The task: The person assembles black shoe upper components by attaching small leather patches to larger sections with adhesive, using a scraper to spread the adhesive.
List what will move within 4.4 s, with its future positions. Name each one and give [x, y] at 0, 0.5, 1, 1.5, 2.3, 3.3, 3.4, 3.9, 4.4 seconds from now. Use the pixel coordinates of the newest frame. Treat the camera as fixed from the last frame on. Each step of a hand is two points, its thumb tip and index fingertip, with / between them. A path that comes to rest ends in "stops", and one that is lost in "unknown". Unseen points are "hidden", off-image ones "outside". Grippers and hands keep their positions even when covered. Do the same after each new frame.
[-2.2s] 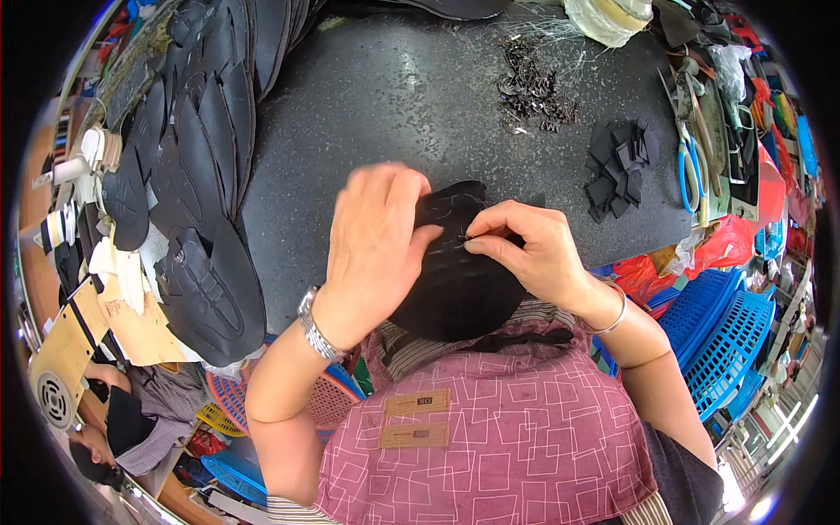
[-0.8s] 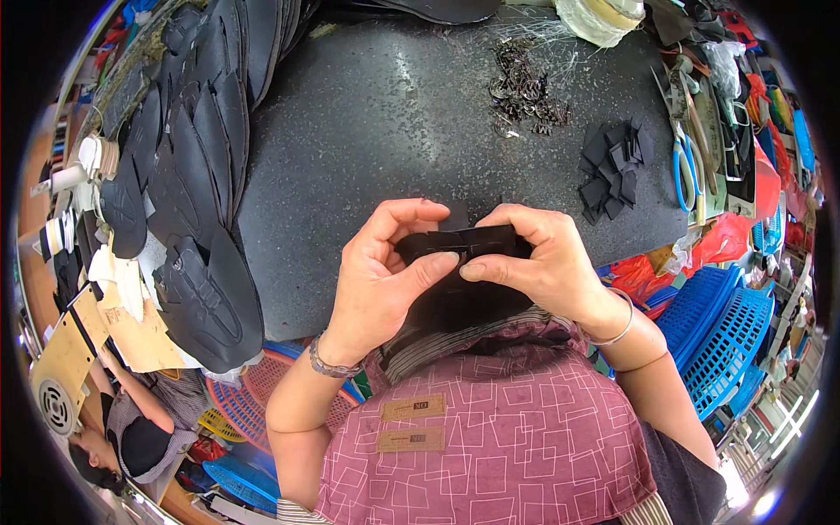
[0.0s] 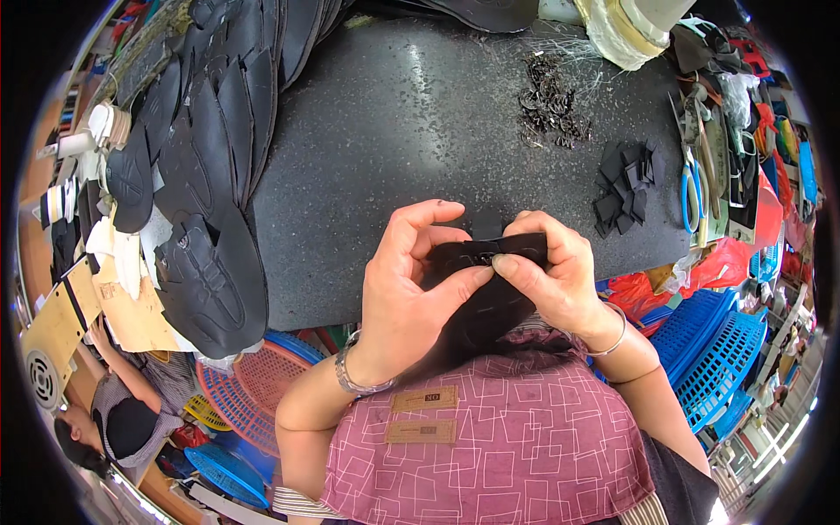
black shoe upper: [486, 295] [484, 293] [469, 290] [253, 290] [194, 267] stops
stack of black shoe uppers: [138, 164] [138, 164] [138, 164] [138, 164] [155, 116] hidden hidden outside hidden
stack of black shoe uppers: [194, 164] [194, 164] [194, 164] [194, 164] [194, 164] [210, 139] [212, 137] [398, 125] [423, 91]
stack of black shoe uppers: [234, 115] [234, 115] [234, 115] [234, 115] [234, 115] [234, 115] [234, 115] [234, 115] outside
left hand: [482, 274]/[452, 211] [499, 269]/[473, 193] [477, 252]/[471, 232] [183, 257]/[178, 237] [151, 153]/[135, 159] [278, 146]/[235, 102] [257, 143]/[230, 107] [384, 196]/[394, 135] outside
right hand: [494, 262]/[499, 247] [499, 262]/[512, 240] [494, 251]/[497, 226] [415, 183]/[407, 129] [168, 62]/[193, 51] unknown

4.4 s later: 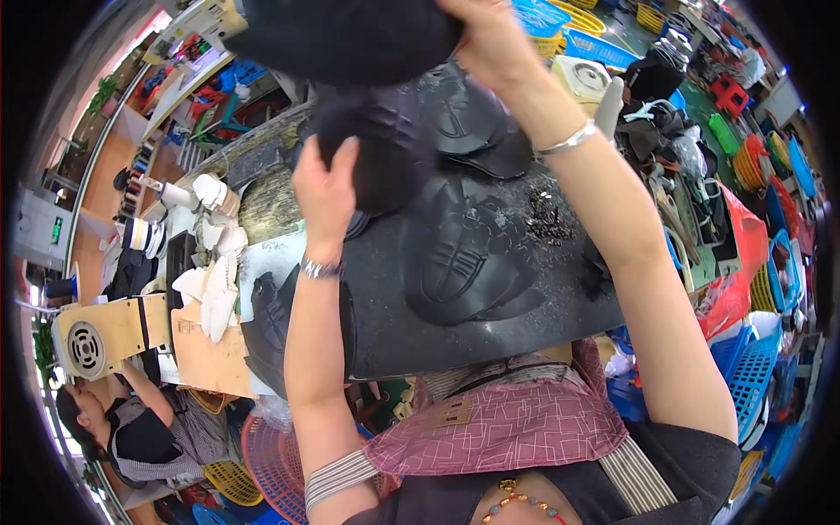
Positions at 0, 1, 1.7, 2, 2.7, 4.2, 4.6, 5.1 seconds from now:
black shoe upper: hidden [478, 328] [493, 341] [493, 341] [489, 349] [486, 352] [502, 376] [487, 403]
stack of black shoe uppers: [348, 33] [473, 278] stops
small black leather patch: hidden hidden [619, 240] [619, 235] [507, 310] [487, 325] [472, 360] [477, 384]
left hand: [359, 143]/[353, 129] [450, 307]/[437, 285] [473, 308]/[472, 284] [472, 312]/[463, 293] [480, 312]/[474, 299] [481, 319]/[482, 316] [463, 349]/[460, 342] [465, 387]/[464, 378]
right hand: outside [563, 326]/[564, 318] [623, 246]/[628, 232] [628, 244]/[630, 233] [504, 336]/[504, 327] [498, 309]/[499, 305] [490, 364]/[489, 348] [493, 390]/[507, 374]

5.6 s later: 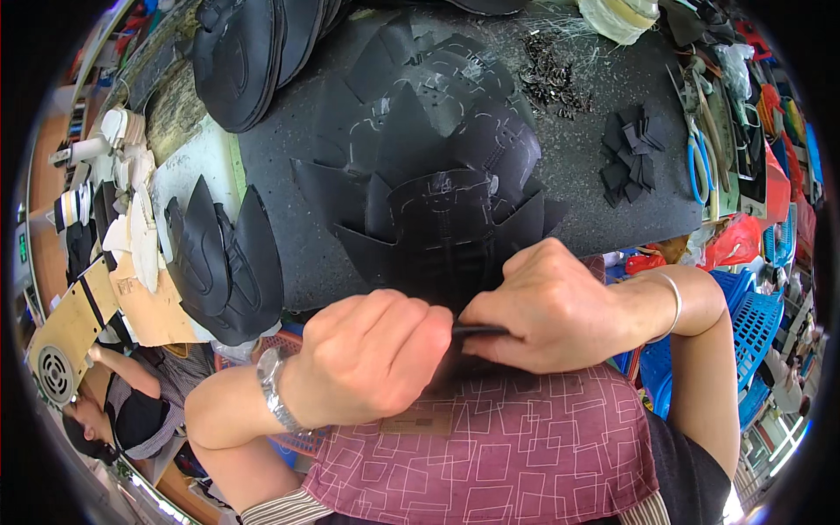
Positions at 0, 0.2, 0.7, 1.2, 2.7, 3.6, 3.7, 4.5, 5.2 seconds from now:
black shoe upper: [466, 352] [474, 341] [489, 345] [472, 342] [474, 365] [487, 276] [480, 274] [474, 275] [492, 265]
small black leather patch: [457, 331] [462, 309] [451, 308] [464, 297] [470, 349] [495, 195] [487, 194] [488, 210] [499, 198]
left hand: [425, 331]/[435, 318] [422, 317]/[438, 303] [431, 327]/[437, 306] [432, 306]/[448, 289] [438, 363]/[438, 352] [472, 202]/[480, 198] [472, 217]/[482, 196] [474, 202]/[484, 209] [478, 198]/[486, 200]
right hand: [477, 350]/[500, 328] [484, 329]/[502, 313] [483, 329]/[496, 316] [472, 331]/[499, 318] [498, 363]/[532, 348] [490, 239]/[485, 221] [492, 230]/[484, 216] [515, 217]/[509, 208] [514, 197]/[521, 113]

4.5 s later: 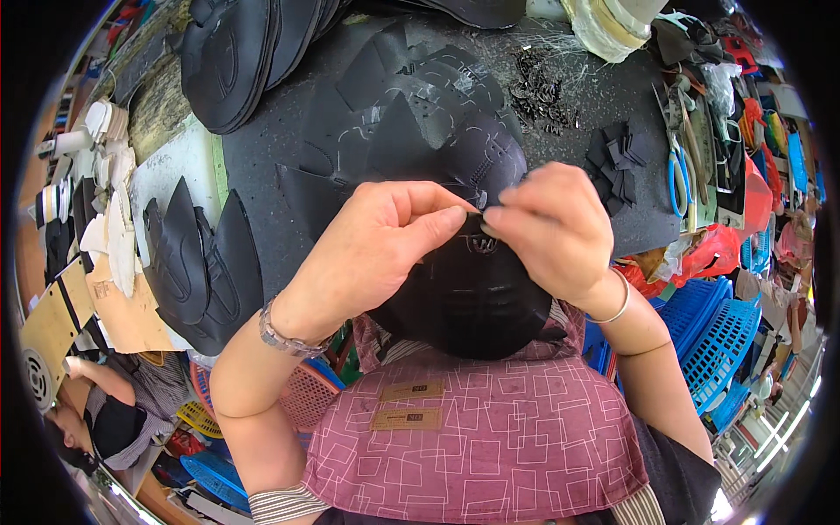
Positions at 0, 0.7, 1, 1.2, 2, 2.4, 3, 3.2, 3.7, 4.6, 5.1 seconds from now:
black shoe upper: [466, 289] [491, 277] [496, 272] [493, 274] [196, 252] [213, 243] stops
black shoe upper: [434, 252] [434, 252] [434, 252] [434, 252] [434, 252] [434, 252] [434, 277] [433, 278] [436, 282] [447, 280] [437, 311]
small black leather patch: [475, 223] [486, 211] [480, 206] [475, 207] hidden hidden hidden hidden hidden hidden hidden
small black leather patch: hidden hidden hidden hidden [636, 146] [629, 148] [462, 238] [453, 237] [451, 234] [426, 227] hidden
left hand: [463, 215]/[470, 221] [467, 210]/[473, 213] [469, 204]/[473, 208] [464, 213]/[466, 213] [138, 219]/[124, 203] [409, 236]/[399, 176] [435, 234]/[442, 222] [435, 234]/[447, 219] [441, 234]/[449, 224] [428, 244]/[422, 231] [394, 287]/[413, 272]
right hand: [501, 230]/[497, 221] [502, 210]/[511, 127] [500, 212]/[491, 146] [497, 216]/[488, 142] [643, 152]/[645, 141] [641, 158]/[650, 155] [476, 235]/[472, 223] [467, 233]/[463, 225] [463, 231]/[460, 225] [454, 235]/[452, 221] [445, 299]/[445, 271]

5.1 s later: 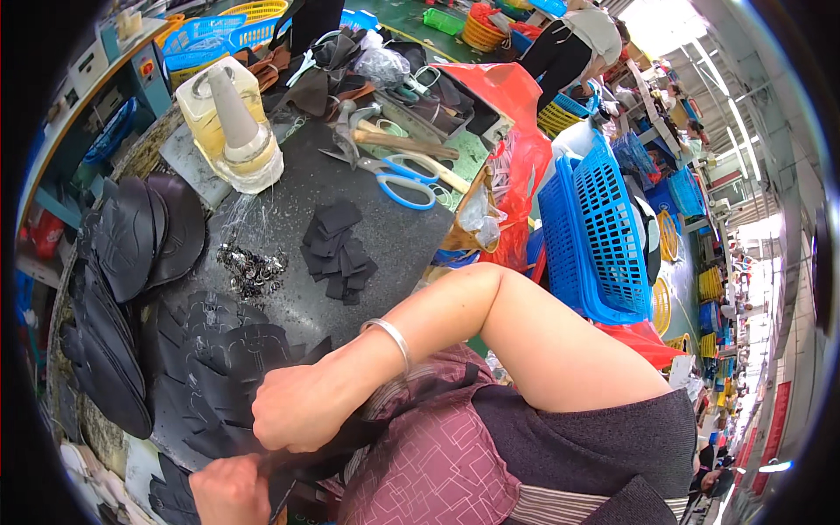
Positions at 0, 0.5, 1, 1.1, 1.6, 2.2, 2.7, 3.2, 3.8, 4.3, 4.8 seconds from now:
black shoe upper: [322, 453] [318, 476] [322, 466] [324, 468] [302, 492] [310, 436] [302, 434] [300, 431] [302, 429] [302, 424] [281, 417]
small black leather patch: hidden hidden hidden hidden hidden [254, 424] [264, 416] [262, 408] [262, 413] [252, 400] [243, 398]
left hand: [258, 470]/[259, 456] [257, 459]/[250, 444] [267, 482]/[262, 454] [268, 482]/[264, 455] [255, 487]/[246, 477] [248, 434]/[250, 426] [257, 417]/[268, 407] [259, 418]/[268, 405] [256, 421]/[263, 413] [256, 409]/[258, 410] [225, 428]/[211, 415]
right hand: [303, 450]/[293, 433] [303, 472]/[304, 456] [293, 461]/[293, 453] [295, 462]/[296, 453] [289, 475]/[299, 460] [289, 436]/[283, 436] [285, 404]/[271, 404] [268, 398]/[237, 343] [278, 412]/[246, 380] [270, 341]/[260, 330] [284, 284]/[278, 276]

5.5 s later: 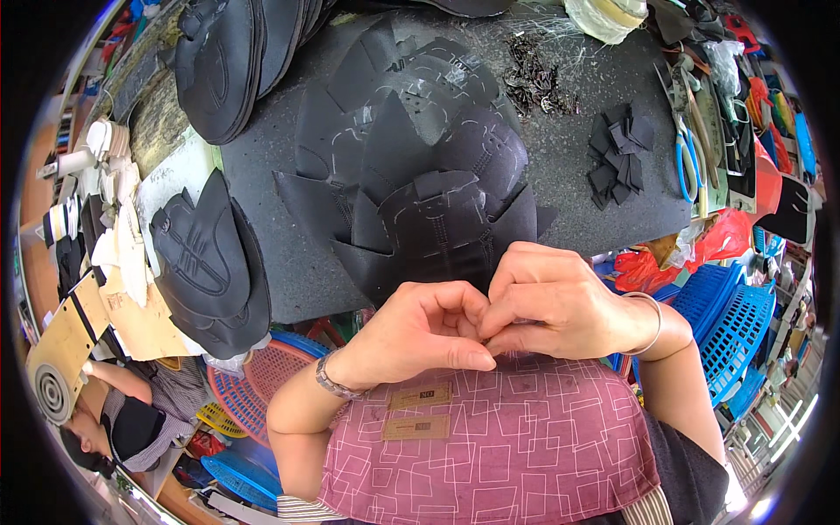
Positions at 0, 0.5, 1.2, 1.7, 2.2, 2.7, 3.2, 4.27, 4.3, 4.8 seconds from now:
black shoe upper: [442, 239] [442, 239] [450, 263] [449, 265] [456, 274] [463, 281] [467, 287] [459, 292] stops
small black leather patch: [429, 186] [429, 186] [439, 210] [440, 217] [439, 221] [453, 224] stops
small metal buckle: [484, 341] [508, 357] [456, 239] [454, 246] [455, 259] [463, 251] [453, 253] [458, 252] [457, 250] hidden
left hand: [490, 356]/[495, 328] [499, 357]/[504, 345] [425, 228]/[414, 221] [426, 232]/[418, 222] [454, 269]/[420, 217] [453, 260]/[418, 205] [460, 268]/[413, 208] [454, 267]/[433, 207] [454, 262]/[430, 207] [454, 252]/[449, 223]
right hand: [496, 346]/[503, 331] [512, 370]/[512, 352] [474, 243]/[471, 232] [471, 248]/[468, 237] [470, 256]/[474, 199] [469, 260]/[464, 239] [471, 255]/[472, 241] [475, 252]/[468, 241] [474, 248]/[467, 239] [473, 235]/[464, 230]

